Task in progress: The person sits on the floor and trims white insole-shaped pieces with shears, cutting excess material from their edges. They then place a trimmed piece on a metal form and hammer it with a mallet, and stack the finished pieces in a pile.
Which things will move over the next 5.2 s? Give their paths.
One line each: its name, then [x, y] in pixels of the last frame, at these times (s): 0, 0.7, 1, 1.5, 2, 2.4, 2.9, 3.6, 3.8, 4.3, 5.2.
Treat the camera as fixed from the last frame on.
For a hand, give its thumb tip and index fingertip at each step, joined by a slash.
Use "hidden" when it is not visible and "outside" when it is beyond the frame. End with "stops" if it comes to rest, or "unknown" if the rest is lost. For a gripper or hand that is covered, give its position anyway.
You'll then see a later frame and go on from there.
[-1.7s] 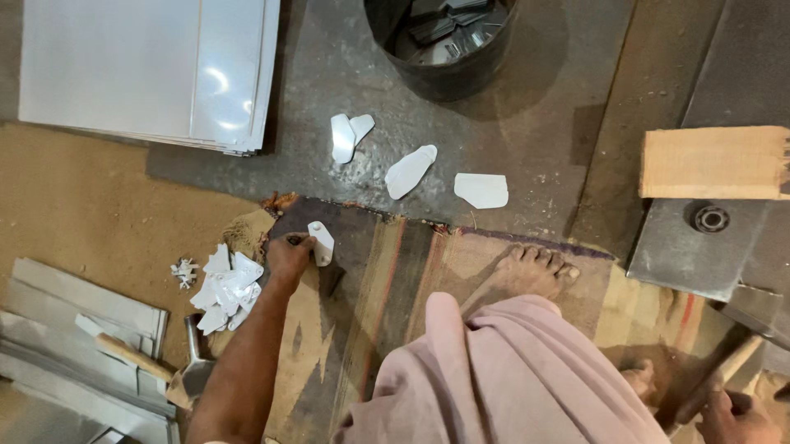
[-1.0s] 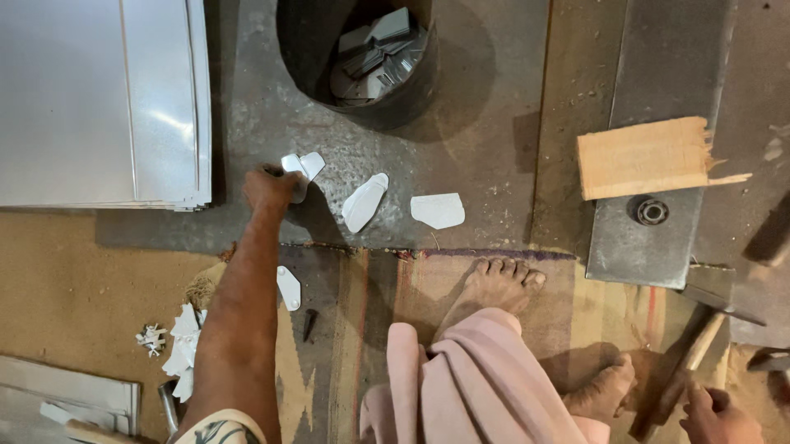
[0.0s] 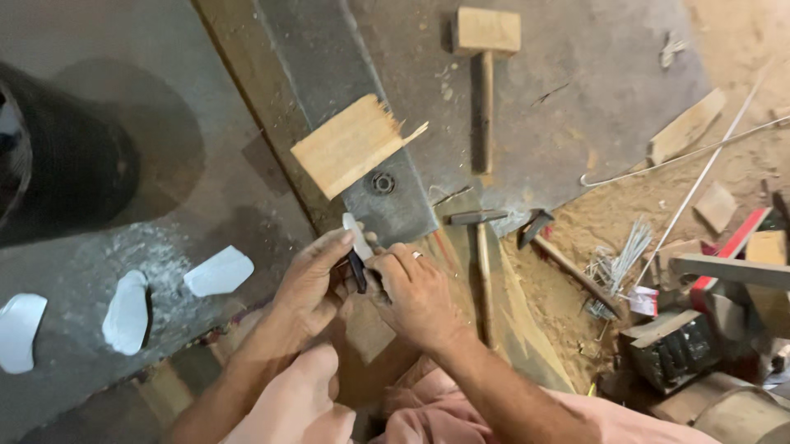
steel hammer with pale wooden handle: [483, 257] [483, 257] [483, 257] [483, 257] [483, 257] [483, 257] [483, 257] [483, 257] [483, 257] [483, 239] [452, 222]
dark steel punch: [357, 270] [322, 339] [307, 239] hidden hidden hidden [336, 149] [377, 183] [376, 177] [380, 179] [377, 186]
white insole-shaped metal piece: [358, 238] [352, 315] [341, 229] [378, 188] [381, 193] [380, 194] [371, 187] [350, 168] stops
left hand: [344, 237]/[356, 234] [344, 305]/[350, 294] [342, 257]/[338, 224] [365, 181]/[372, 177] [367, 185]/[371, 181] [363, 186]/[367, 178] [350, 145]/[351, 133] [386, 194]/[386, 176] stops
right hand: [367, 286]/[370, 261] [367, 360]/[362, 306] [379, 234]/[401, 197] [399, 185]/[398, 176] [394, 186]/[398, 182] [393, 187]/[398, 184] [394, 187]/[399, 183] [427, 189]/[433, 189] [471, 265]/[489, 258] [501, 293]/[514, 299] [489, 273]/[500, 276]

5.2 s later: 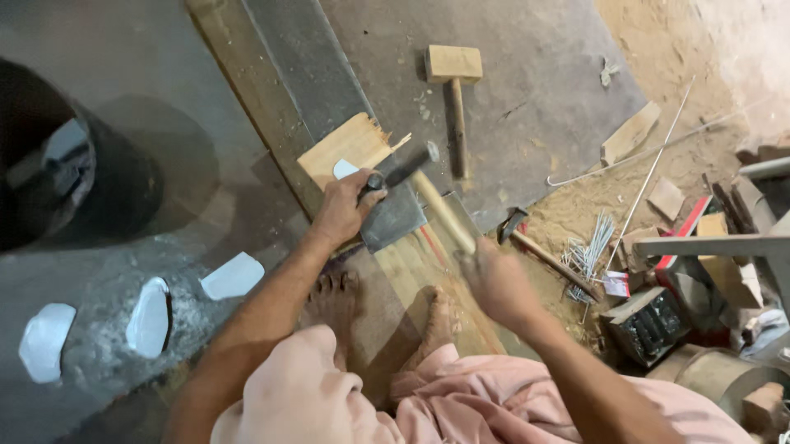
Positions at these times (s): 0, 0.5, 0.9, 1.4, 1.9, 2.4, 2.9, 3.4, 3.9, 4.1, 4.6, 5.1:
steel hammer with pale wooden handle: [436, 205] [434, 204] [484, 200] [438, 213] [435, 211] [435, 222] [481, 231] [491, 190] stops
dark steel punch: [372, 185] [372, 185] [378, 188] [374, 189] [348, 167] [353, 165] [346, 181] [337, 197] [359, 237] [339, 221] [301, 197] [352, 161]
white insole-shaped metal piece: [348, 171] [348, 171] [348, 171] [348, 171] [371, 188] [375, 184] [377, 194] [386, 190] [377, 214] [368, 199] [359, 182] [372, 191]
left hand: [383, 191]/[379, 175] [386, 192]/[378, 174] [385, 195]/[381, 176] [384, 196]/[376, 180] [351, 161]/[356, 161] [364, 163]/[364, 164] [360, 180]/[362, 178] [370, 194]/[363, 196] [370, 226]/[364, 225] [367, 213]/[361, 213] [301, 161]/[307, 179] [359, 169]/[357, 156]
right hand: [471, 248]/[481, 253] [463, 254]/[481, 250] [480, 258]/[487, 250] [468, 258]/[482, 255] [444, 260]/[464, 260] [454, 269]/[469, 272] [482, 257]/[492, 248] [390, 224]/[407, 192] [406, 226]/[411, 210] [385, 208]/[387, 201] [372, 184]/[372, 180] [376, 184]/[377, 181]

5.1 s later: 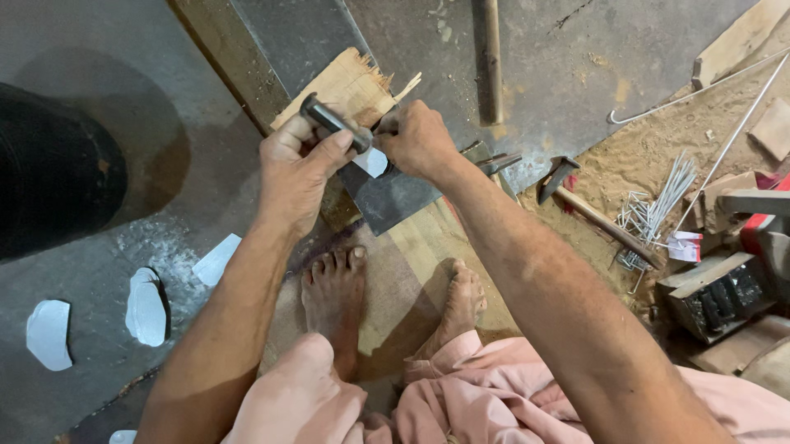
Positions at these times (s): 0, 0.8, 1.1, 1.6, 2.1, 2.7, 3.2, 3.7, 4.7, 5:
steel hammer with pale wooden handle: [499, 180] [499, 180] [510, 222] outside hidden [460, 242] [576, 182] [505, 206] [719, 279] [530, 139]
dark steel punch: [334, 125] [363, 147] [369, 148] [370, 153] [373, 155] [369, 152] [357, 143] [339, 124] [365, 162] [348, 141]
white insole-shaped metal piece: [368, 159] [337, 135] [337, 135] [337, 135] [337, 135] [337, 135] [337, 135] [364, 158] [342, 138] [367, 163]
left hand: [345, 135]/[342, 116] [380, 161]/[378, 143] [381, 163]/[380, 144] [384, 167]/[380, 148] [382, 166]/[376, 149] [381, 161]/[378, 144] [375, 157]/[373, 143] [353, 127]/[353, 122] [383, 171]/[378, 152] [373, 153]/[369, 140]
right hand: [377, 143]/[378, 137] [478, 175]/[496, 170] [508, 241]/[520, 242] [498, 259]/[516, 251] [496, 268]/[505, 270] [505, 234]/[519, 240] [540, 235]/[548, 234] [495, 238]/[514, 233] [545, 262]/[536, 273] [522, 245]/[526, 243]

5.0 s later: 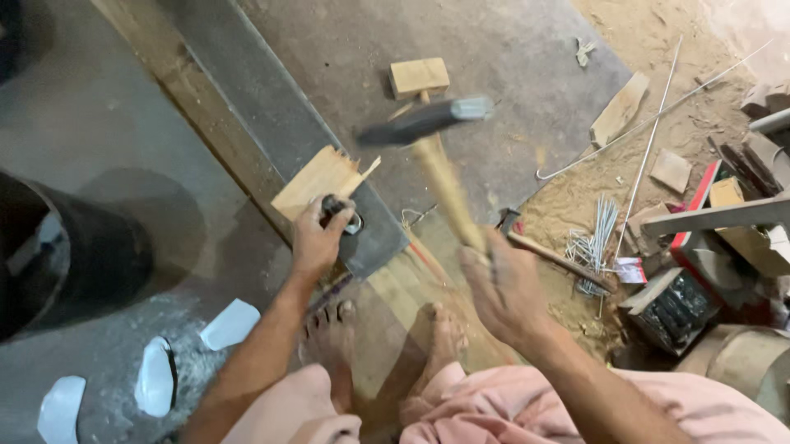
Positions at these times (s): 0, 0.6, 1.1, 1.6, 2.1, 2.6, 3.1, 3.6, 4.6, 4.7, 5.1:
steel hammer with pale wooden handle: [442, 175] [391, 244] [451, 228] [467, 251] stops
dark steel punch: [333, 207] [322, 202] [301, 213] [193, 307] [76, 409] outside [25, 432] [41, 428] [464, 356] [457, 360] [475, 419]
white insole-shaped metal piece: [349, 222] [346, 221] [340, 215] [350, 196] [104, 380] outside outside stops
white insole-shaped metal piece: [62, 411] [62, 411] [62, 411] [62, 411] [62, 411] [62, 411] [55, 399] [69, 401] [542, 323] [535, 344] [518, 411]
left hand: [353, 214]/[349, 206] [325, 198]/[328, 197] [338, 207]/[332, 208] [340, 210]/[341, 202] [94, 378]/[90, 379] outside [45, 413]/[6, 423] [88, 394]/[52, 400] [517, 302]/[520, 293] [515, 303]/[519, 298] [521, 362]/[524, 355]
right hand: [463, 256]/[470, 258] [428, 283]/[446, 276] [463, 268]/[466, 294] [501, 225]/[509, 215] [416, 335]/[418, 334] [420, 325]/[416, 324] [418, 325]/[419, 325] [414, 317]/[415, 322] [533, 380]/[579, 371] [508, 419]/[570, 389] outside/[544, 419]

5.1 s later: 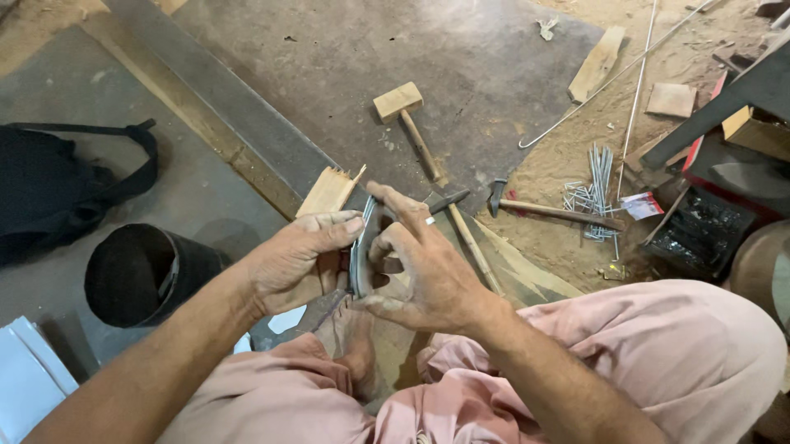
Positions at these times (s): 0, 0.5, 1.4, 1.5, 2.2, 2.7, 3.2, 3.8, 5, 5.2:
dark steel punch: [344, 261] [337, 253] [327, 243] [334, 246] hidden hidden hidden hidden [350, 207] [345, 203]
white insole-shaped metal piece: [362, 247] [363, 253] [357, 250] [359, 251] [349, 207] [354, 212] [357, 215] [358, 216] [327, 206] [327, 206]
left hand: [354, 216]/[386, 227] [365, 226]/[384, 226] [350, 241]/[367, 243] [354, 240]/[368, 243] [342, 218]/[340, 207] [344, 214]/[347, 211] [346, 216]/[348, 212] [348, 216]/[350, 211] [355, 214]/[352, 202] [353, 210]/[351, 201]
right hand: [365, 301]/[382, 251] [367, 304]/[383, 257] [368, 285]/[372, 249] [367, 279]/[371, 248] [359, 211]/[357, 193] [351, 202]/[355, 199] [359, 208]/[363, 205] [359, 208]/[364, 205] [422, 209]/[435, 201] [464, 251]/[478, 245]

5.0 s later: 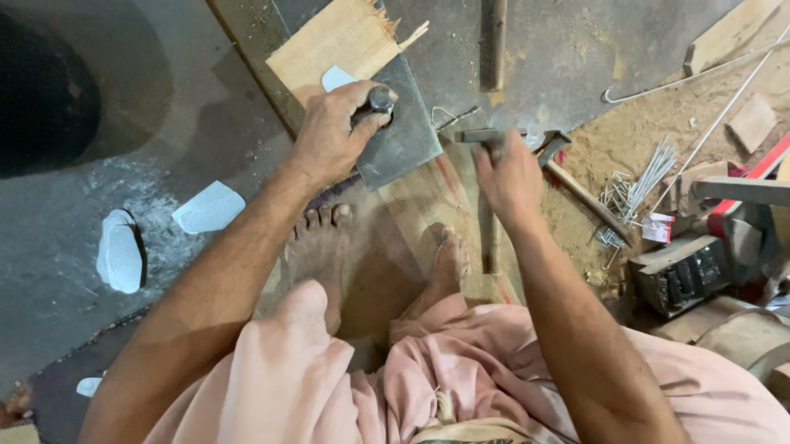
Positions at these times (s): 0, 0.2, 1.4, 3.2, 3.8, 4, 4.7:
steel hammer with pale wooden handle: [490, 203] [495, 182] [480, 160] outside [418, 157] [443, 158] [440, 235]
dark steel punch: [379, 101] [369, 88] [380, 104] [377, 102] [337, 74] [338, 76] [326, 92]
white insole-shaped metal piece: [341, 81] [341, 81] [341, 81] [341, 81] [366, 108] [367, 109] [372, 109]
left hand: [383, 118]/[387, 95] [381, 108]/[382, 90] [388, 116]/[383, 93] [391, 114]/[384, 89] [348, 68]/[357, 74] [347, 69]/[357, 73] [356, 94]/[363, 94]
right hand: [472, 146]/[493, 142] [482, 212]/[499, 210] [504, 203]/[514, 208] [607, 175]/[611, 178] [447, 211]/[469, 209] [451, 210]/[473, 208] [472, 261]/[487, 263]

